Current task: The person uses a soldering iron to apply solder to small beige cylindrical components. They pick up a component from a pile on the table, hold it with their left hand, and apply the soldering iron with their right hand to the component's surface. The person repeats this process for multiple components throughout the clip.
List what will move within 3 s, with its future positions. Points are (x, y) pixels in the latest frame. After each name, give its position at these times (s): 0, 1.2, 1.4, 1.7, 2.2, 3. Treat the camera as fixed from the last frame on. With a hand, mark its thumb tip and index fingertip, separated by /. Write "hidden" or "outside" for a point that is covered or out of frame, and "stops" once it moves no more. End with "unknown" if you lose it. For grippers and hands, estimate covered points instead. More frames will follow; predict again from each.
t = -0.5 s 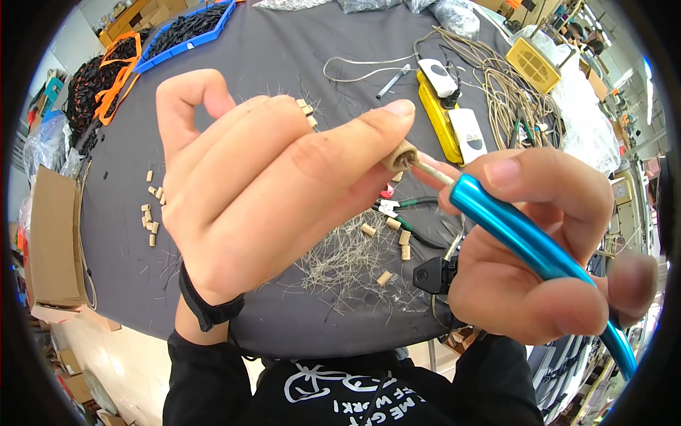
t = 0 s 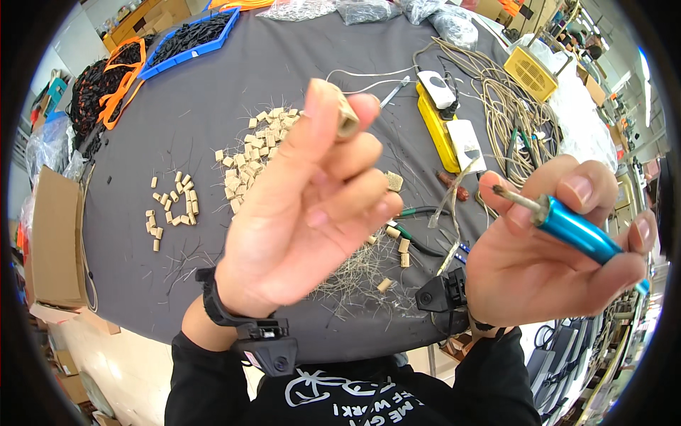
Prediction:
blue-handled soldering iron: (580, 233) (545, 232) (494, 185) (478, 175) (478, 177) (449, 175)
small beige cylindrical component: (343, 117) (408, 181) (390, 143) (415, 183) (417, 180) (385, 179)
left hand: (280, 90)/(380, 95) (333, 132)/(444, 171) (380, 124)/(416, 174) (374, 137)/(400, 203) (380, 158)/(358, 130) (341, 180)/(360, 134)
right hand: (633, 288)/(649, 223) (606, 169)/(554, 104) (463, 180)/(423, 109) (414, 222)/(405, 136) (419, 217)/(405, 148) (400, 204)/(384, 152)

